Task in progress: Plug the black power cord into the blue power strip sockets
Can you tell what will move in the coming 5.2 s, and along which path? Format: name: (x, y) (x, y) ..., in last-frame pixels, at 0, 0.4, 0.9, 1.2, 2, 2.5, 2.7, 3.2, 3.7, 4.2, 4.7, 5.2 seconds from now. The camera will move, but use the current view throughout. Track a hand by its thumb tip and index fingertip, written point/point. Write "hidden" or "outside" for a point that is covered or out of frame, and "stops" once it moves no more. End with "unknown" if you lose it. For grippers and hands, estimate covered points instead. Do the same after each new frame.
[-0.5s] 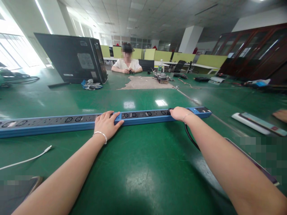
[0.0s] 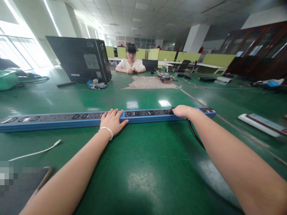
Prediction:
black power cord with plug: (174, 111) (173, 111) (173, 111) (174, 111) (149, 109) (145, 110) (145, 112) stops
left hand: (128, 119)/(123, 110) (133, 117)/(124, 111) (135, 117)/(127, 110) (135, 117)/(127, 110) (135, 117)/(127, 110) (135, 117)/(127, 110) (135, 117)/(127, 110) (135, 117)/(127, 110) (138, 118)/(137, 107) (144, 121)/(146, 110) (146, 113)/(147, 109) (148, 113)/(148, 110)
right hand: (171, 112)/(175, 117) (172, 109)/(176, 116) (172, 109)/(177, 116) (173, 109)/(176, 116) (148, 108)/(152, 118) (143, 108)/(148, 117) (143, 109)/(148, 117) (142, 112)/(147, 118) (153, 107)/(154, 115) (155, 112)/(151, 110) stops

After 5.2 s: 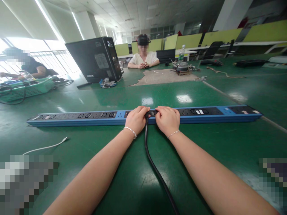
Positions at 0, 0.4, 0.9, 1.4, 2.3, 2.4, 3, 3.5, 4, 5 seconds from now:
black power cord with plug: (148, 113) (147, 113) (148, 114) (147, 114) (134, 110) (127, 108) (114, 110) (116, 111) (117, 114) (118, 114)
left hand: (149, 114)/(150, 110) (149, 114)/(150, 110) (149, 114)/(151, 110) (148, 113)/(150, 110) (134, 109)/(137, 104) (128, 108)/(130, 104) (116, 112)/(117, 107) (118, 113)/(119, 108) (120, 115)/(121, 111) (121, 115)/(122, 112)

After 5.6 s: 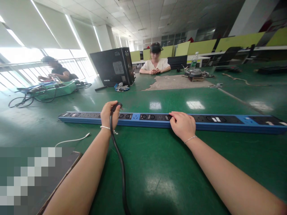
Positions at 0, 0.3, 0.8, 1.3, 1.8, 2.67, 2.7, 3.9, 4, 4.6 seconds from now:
black power cord with plug: (117, 106) (108, 113) (111, 114) (112, 115) (112, 115) (113, 115) (113, 115) (113, 114) (105, 108) (128, 112)
left hand: (119, 107)/(117, 103) (110, 113)/(109, 109) (113, 114)/(112, 110) (113, 117)/(113, 112) (112, 118)/(113, 112) (112, 115)/(112, 112) (113, 115)/(112, 112) (110, 114)/(111, 111) (104, 109)/(104, 105) (127, 112)/(129, 109)

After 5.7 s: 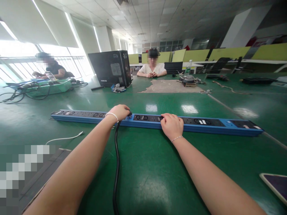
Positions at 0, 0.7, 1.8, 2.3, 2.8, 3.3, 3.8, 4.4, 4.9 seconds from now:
black power cord with plug: (129, 113) (129, 114) (126, 118) (126, 118) (126, 118) (126, 118) (126, 118) (127, 117) (129, 117)
left hand: (129, 112)/(129, 112) (132, 114)/(132, 113) (125, 133)/(124, 118) outside outside/(48, 209) outside outside (124, 117)/(122, 113) (131, 114)/(130, 115)
right hand: (165, 119)/(161, 117) (165, 119)/(161, 117) (131, 126)/(128, 114) (131, 127)/(128, 114) (132, 127)/(128, 114) (132, 126)/(128, 114) (132, 126)/(128, 114) (147, 128)/(144, 118) (160, 127)/(156, 119)

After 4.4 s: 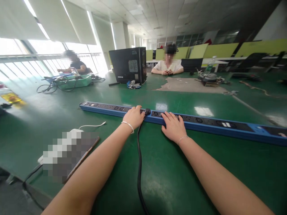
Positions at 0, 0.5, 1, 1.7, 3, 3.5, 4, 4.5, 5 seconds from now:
black power cord with plug: (147, 112) (147, 112) (148, 111) (148, 110) (171, 112) (173, 113) (175, 116) stops
left hand: (144, 112)/(142, 108) (150, 110)/(147, 110) (150, 110)/(147, 110) (150, 109)/(147, 110) (172, 111)/(170, 115) (175, 112)/(171, 111) (175, 113)/(171, 112) stops
right hand: (164, 124)/(162, 114) (178, 124)/(174, 116) (180, 124)/(180, 115) stops

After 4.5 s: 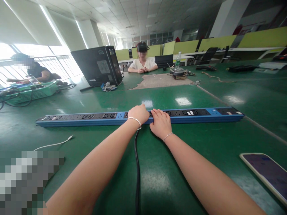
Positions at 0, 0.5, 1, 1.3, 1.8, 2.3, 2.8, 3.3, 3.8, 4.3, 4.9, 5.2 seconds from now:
black power cord with plug: (146, 115) (144, 114) (143, 113) (141, 114) (142, 114) (142, 114) (142, 113) (143, 113) (142, 105) (179, 101) (180, 110) (178, 111)
left hand: (146, 111)/(144, 110) (146, 110)/(145, 112) (137, 119)/(134, 111) stops
right hand: (154, 122)/(151, 111) (153, 122)/(151, 111) (146, 115)/(146, 107) (141, 117)/(143, 110) (141, 117)/(143, 111) (141, 117)/(143, 111) (141, 115)/(143, 111) (142, 114)/(143, 110) (141, 107)/(142, 103) (180, 101)/(181, 98) (179, 109)/(180, 108) (178, 109)/(179, 108)

